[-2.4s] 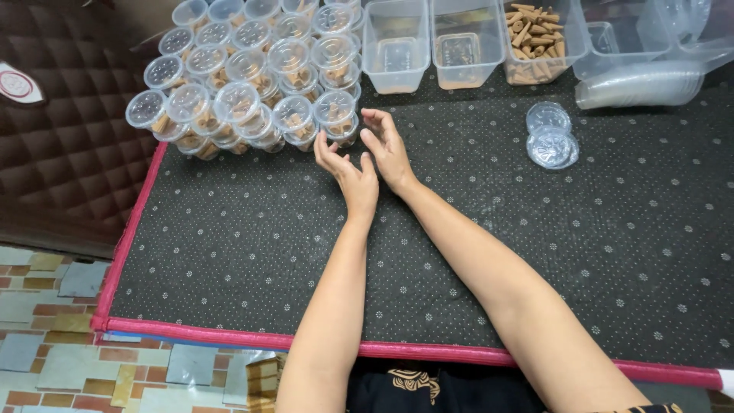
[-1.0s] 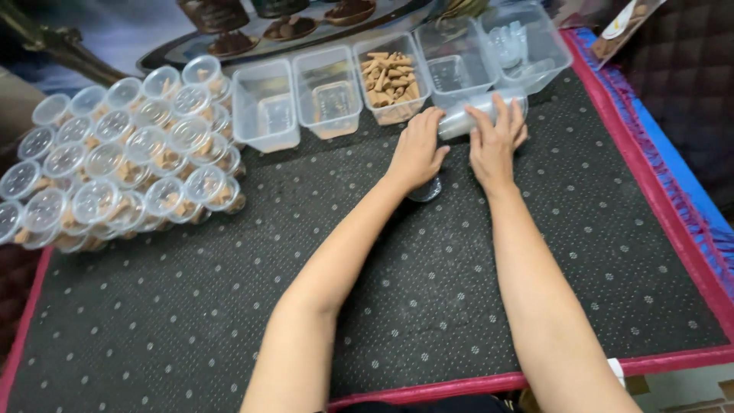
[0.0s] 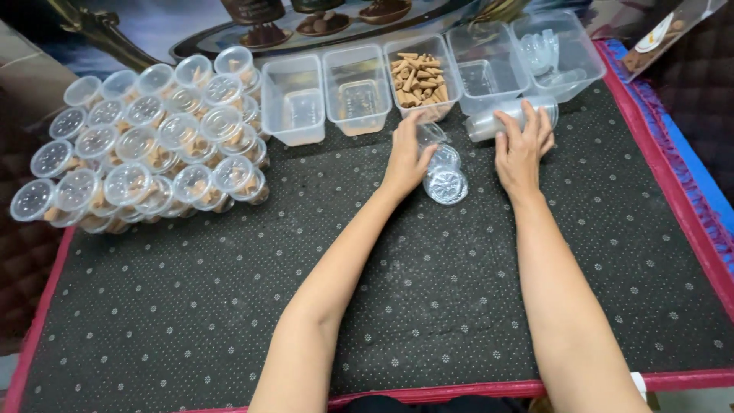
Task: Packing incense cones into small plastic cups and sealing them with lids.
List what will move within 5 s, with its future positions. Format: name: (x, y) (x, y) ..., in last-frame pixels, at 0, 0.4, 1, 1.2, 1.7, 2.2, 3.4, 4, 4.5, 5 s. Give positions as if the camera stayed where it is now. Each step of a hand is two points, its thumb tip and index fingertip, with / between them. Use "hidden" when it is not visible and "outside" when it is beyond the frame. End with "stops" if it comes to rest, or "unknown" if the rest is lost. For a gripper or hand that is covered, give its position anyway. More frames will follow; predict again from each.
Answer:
small clear plastic cup: (430, 134) (401, 138) (406, 142) (403, 141) (400, 146) (401, 145) stops
left hand: (435, 144)/(425, 109) (415, 146)/(391, 120) (421, 153)/(394, 124) (418, 150)/(393, 123) (422, 153)/(394, 124) (421, 157)/(398, 128) (420, 154)/(394, 123) stops
right hand: (500, 133)/(496, 115) (491, 130)/(484, 114) (422, 86)/(416, 78) (419, 81)/(417, 73) (401, 144)/(403, 140) (409, 152)/(411, 147) (426, 91)/(442, 100) (427, 92)/(442, 108) (425, 96)/(435, 112) (461, 100)/(446, 106)

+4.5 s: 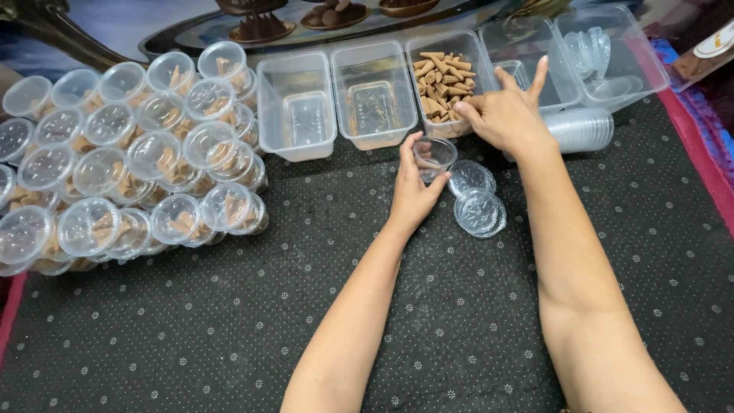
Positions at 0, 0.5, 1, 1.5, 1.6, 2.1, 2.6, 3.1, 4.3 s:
brown incense cone: hidden (477, 108) (432, 155) hidden hidden hidden hidden hidden hidden
brown incense cone: hidden hidden hidden hidden hidden hidden (453, 105) (426, 148) hidden
right hand: (455, 103)/(462, 119) (497, 109)/(478, 115) (440, 157)/(439, 153) (445, 124)/(445, 125) (458, 92)/(467, 97) (444, 101)/(461, 128) (448, 106)/(452, 107) (431, 154)/(429, 149) (434, 103)/(451, 120)

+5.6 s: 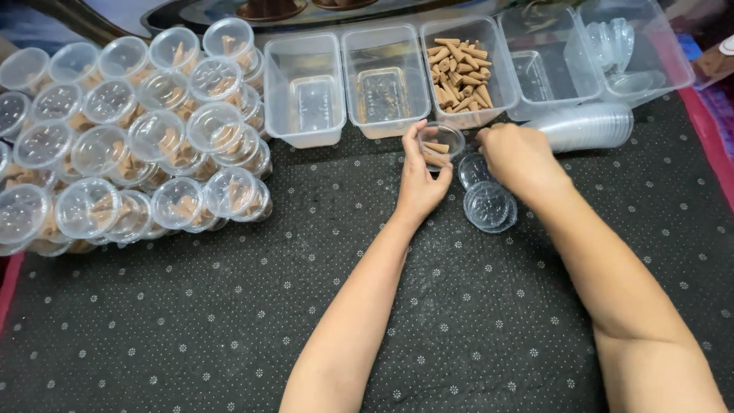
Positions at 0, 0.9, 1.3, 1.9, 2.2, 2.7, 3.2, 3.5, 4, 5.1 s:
small clear plastic cup: (439, 147) (458, 162) (451, 158) (443, 147) (449, 151) (423, 160) (415, 189) (409, 229) (410, 240) (422, 230)
round clear plastic lid: (477, 170) (469, 149) (457, 140) (447, 136) (451, 145) (425, 157) (417, 192) (411, 237) (412, 250) (423, 239)
left hand: (449, 167)/(423, 122) (469, 185)/(438, 117) (471, 173)/(444, 120) (460, 162)/(431, 128) (476, 172)/(440, 135) (415, 140)/(423, 134) (418, 173)/(419, 167) (414, 214)/(413, 208) (409, 217)/(407, 209) (405, 217)/(409, 203)
right hand: (487, 147)/(488, 148) (477, 127)/(467, 126) (456, 147)/(450, 139) (471, 126)/(468, 118) (467, 136)/(468, 119) (439, 148)/(437, 136) (430, 176)/(430, 162) (431, 215)/(436, 186) (429, 225)/(442, 205) (444, 217)/(428, 191)

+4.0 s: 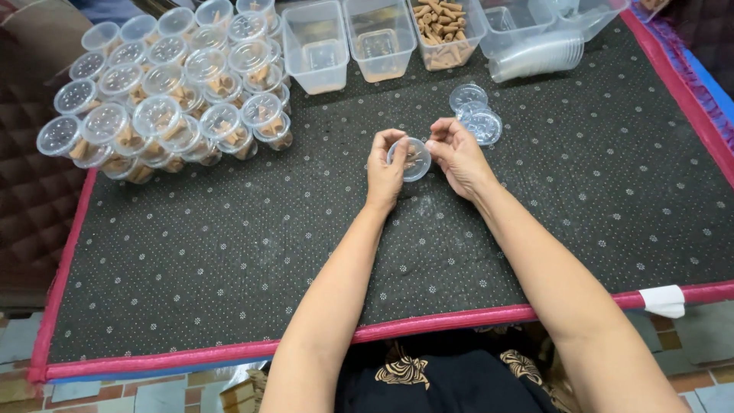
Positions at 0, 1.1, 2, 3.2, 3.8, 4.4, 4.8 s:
small clear plastic cup: (408, 161) (417, 148) (420, 146) (424, 165) stops
round clear plastic lid: (408, 158) (417, 144) (419, 144) (423, 163) stops
left hand: (405, 137)/(403, 133) (402, 138)/(405, 128) (405, 144)/(401, 133) (411, 146)/(421, 140) (411, 145)/(415, 135) (411, 143)/(421, 141) (415, 147)/(419, 141)
right hand: (423, 146)/(432, 128) (433, 131)/(419, 114) (435, 132)/(428, 119) (425, 140)/(426, 139) (427, 138)/(425, 137) (424, 141)/(425, 140) (431, 136)/(429, 138)

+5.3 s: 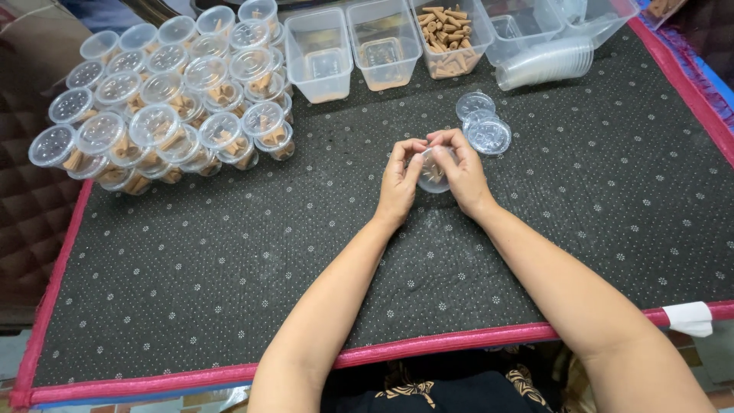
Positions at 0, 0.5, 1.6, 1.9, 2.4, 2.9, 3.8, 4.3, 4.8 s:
small clear plastic cup: (434, 171) (437, 165) (436, 164) (438, 166) (434, 171) (434, 170) (439, 163) (394, 150) (250, 124)
round clear plastic lid: (434, 169) (437, 162) (436, 162) (438, 163) (434, 169) (434, 168) (439, 161) (393, 146) (245, 116)
left hand: (419, 154)/(423, 150) (423, 155)/(422, 146) (420, 155)/(421, 144) (424, 156)/(417, 142) (419, 152)/(428, 144) (423, 154)/(428, 147) (432, 162)/(425, 141) (365, 157)/(366, 150) (273, 152)/(239, 135)
right hand: (434, 146)/(434, 146) (442, 140)/(440, 138) (442, 139)/(439, 138) (445, 141)/(440, 138) (433, 146)/(432, 144) (437, 144)/(433, 145) (457, 134)/(445, 137) (408, 147)/(417, 131) (266, 111)/(270, 109)

